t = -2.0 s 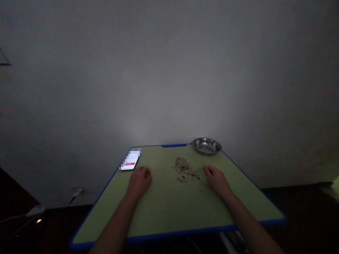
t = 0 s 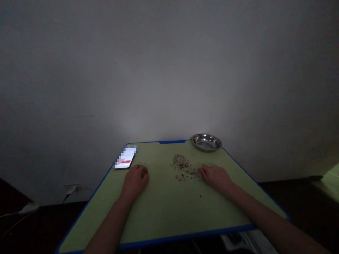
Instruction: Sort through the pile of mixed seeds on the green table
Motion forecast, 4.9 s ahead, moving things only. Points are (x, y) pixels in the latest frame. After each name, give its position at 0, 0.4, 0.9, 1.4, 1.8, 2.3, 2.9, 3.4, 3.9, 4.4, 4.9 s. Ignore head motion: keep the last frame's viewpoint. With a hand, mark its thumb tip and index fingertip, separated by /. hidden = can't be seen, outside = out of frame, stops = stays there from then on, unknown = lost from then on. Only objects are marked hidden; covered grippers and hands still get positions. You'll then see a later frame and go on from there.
clear plastic scraper: (201, 176) (197, 168) (196, 173) (193, 172) (193, 174) (193, 178) (192, 183) (189, 187) (187, 191) (183, 200) (182, 207)
right hand: (200, 170)/(204, 173) (197, 163)/(201, 166) (197, 167)/(201, 171) (191, 166)/(196, 169) (191, 168)/(196, 171) (194, 171)/(198, 174) (193, 175)/(198, 179) (189, 179)/(195, 184) (185, 182)/(192, 187) (182, 190)/(190, 195) (182, 196)/(190, 201)

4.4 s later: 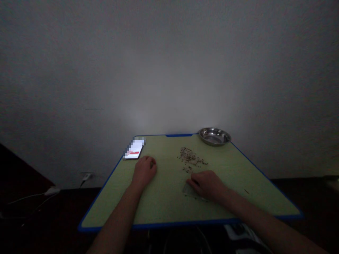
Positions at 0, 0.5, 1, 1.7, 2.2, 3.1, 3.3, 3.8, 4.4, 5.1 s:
clear plastic scraper: (190, 190) (189, 196) (188, 200) (186, 207) (187, 209) (189, 211) (189, 212) (187, 212) (187, 212) (194, 190)
right hand: (188, 180)/(196, 185) (188, 186)/(196, 191) (187, 189)/(194, 195) (184, 196)/(192, 199) (186, 199)/(193, 202) (185, 200)/(194, 203) (185, 200)/(194, 203) (183, 201)/(192, 204) (184, 201)/(192, 205) (197, 182)/(201, 188)

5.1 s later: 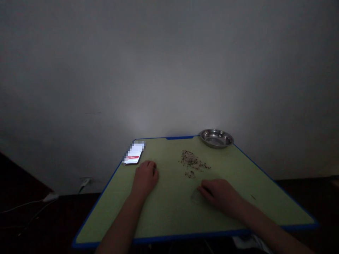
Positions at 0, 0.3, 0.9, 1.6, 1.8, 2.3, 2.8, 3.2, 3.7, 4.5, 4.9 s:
clear plastic scraper: (197, 196) (190, 190) (187, 171) (188, 170) (189, 168) (191, 166) (185, 166) (188, 171) (186, 171) (187, 165) (186, 163)
pile of mixed seeds: (191, 161) (191, 161) (188, 158) (188, 159) (188, 158) (188, 158) (187, 158) (187, 157) stops
right hand: (200, 188)/(205, 194) (193, 181)/(197, 186) (188, 164)/(193, 168) (190, 162)/(193, 166) (191, 161)/(194, 166) (192, 160)/(195, 165) (186, 160)/(190, 164) (190, 166)/(194, 170) (187, 161)/(190, 166) (189, 157)/(192, 161) (188, 155)/(191, 160)

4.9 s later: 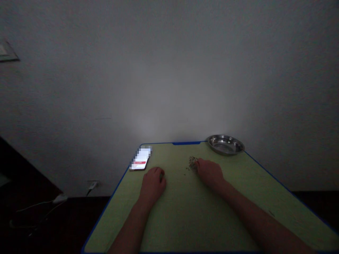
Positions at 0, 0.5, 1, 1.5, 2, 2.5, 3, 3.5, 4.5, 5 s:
clear plastic scraper: (194, 170) (194, 171) (193, 172) (188, 169) (180, 169) (179, 181) (180, 199) (190, 226) (197, 235) (233, 186)
pile of mixed seeds: (194, 162) (194, 163) (192, 162) (195, 164) (198, 165) (201, 167) stops
right hand: (196, 161)/(199, 166) (196, 164)/(199, 169) (193, 162)/(196, 166) (188, 160)/(192, 163) (178, 162)/(182, 163) (175, 175)/(181, 174) (176, 192)/(182, 189) (186, 215)/(193, 213) (196, 220)/(203, 224) (235, 181)/(239, 188)

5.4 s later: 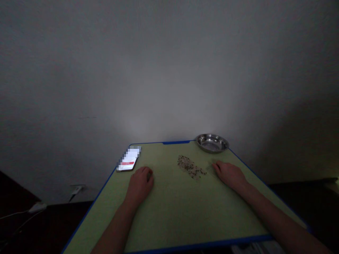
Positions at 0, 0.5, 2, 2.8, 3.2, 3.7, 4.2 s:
clear plastic scraper: (212, 170) (198, 178) (190, 182) (187, 197) (189, 187) (186, 176) (191, 178)
right hand: (214, 165)/(218, 170) (198, 170)/(201, 174) (192, 177)/(196, 181) (191, 189)/(194, 194) (192, 179)/(196, 183) (188, 171)/(193, 175) (194, 173)/(198, 177)

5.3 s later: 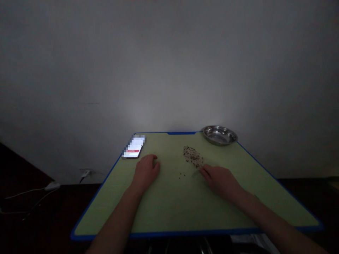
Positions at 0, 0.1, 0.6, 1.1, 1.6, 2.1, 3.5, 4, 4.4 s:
clear plastic scraper: (198, 176) (196, 178) (185, 166) (175, 185) (181, 217) (184, 218) (186, 217) (202, 146) (208, 151)
left hand: (158, 163)/(157, 159) (157, 163)/(156, 159) (156, 163)/(156, 159) (157, 162)/(156, 158) (157, 163)/(156, 159) (156, 162)/(156, 158) (156, 163)/(156, 159) (160, 156)/(159, 157) (160, 154)/(160, 155)
right hand: (201, 170)/(204, 174) (200, 172)/(203, 175) (187, 160)/(191, 163) (172, 177)/(177, 175) (178, 205)/(185, 203) (182, 204)/(189, 205) (185, 206)/(192, 206) (205, 141)/(207, 149) (211, 145)/(210, 149)

